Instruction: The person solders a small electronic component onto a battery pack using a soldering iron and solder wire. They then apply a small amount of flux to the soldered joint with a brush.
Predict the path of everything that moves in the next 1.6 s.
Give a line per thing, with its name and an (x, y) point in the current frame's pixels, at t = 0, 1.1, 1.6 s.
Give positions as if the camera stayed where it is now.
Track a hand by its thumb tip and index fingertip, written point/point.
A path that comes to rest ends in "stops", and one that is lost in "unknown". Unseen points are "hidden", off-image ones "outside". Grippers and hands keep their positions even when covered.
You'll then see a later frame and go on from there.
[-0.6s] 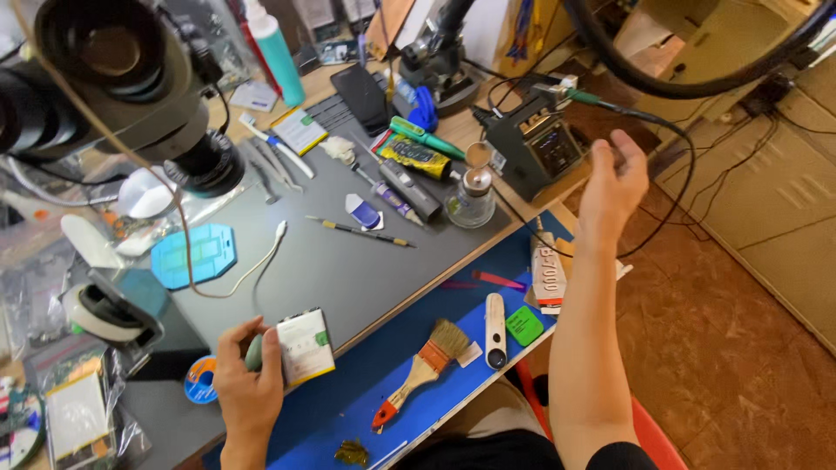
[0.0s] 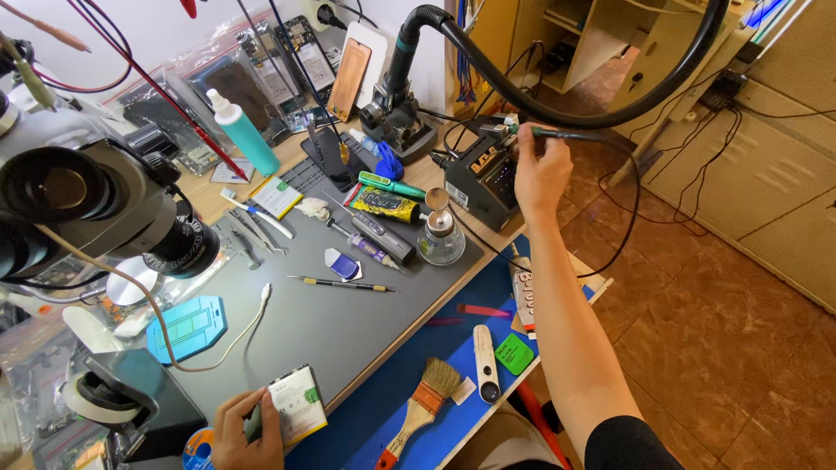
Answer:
green-handled soldering iron: (542, 132) (365, 316) (353, 325)
right hand: (526, 127)/(524, 131) (370, 307)/(365, 306) (358, 315)/(351, 316)

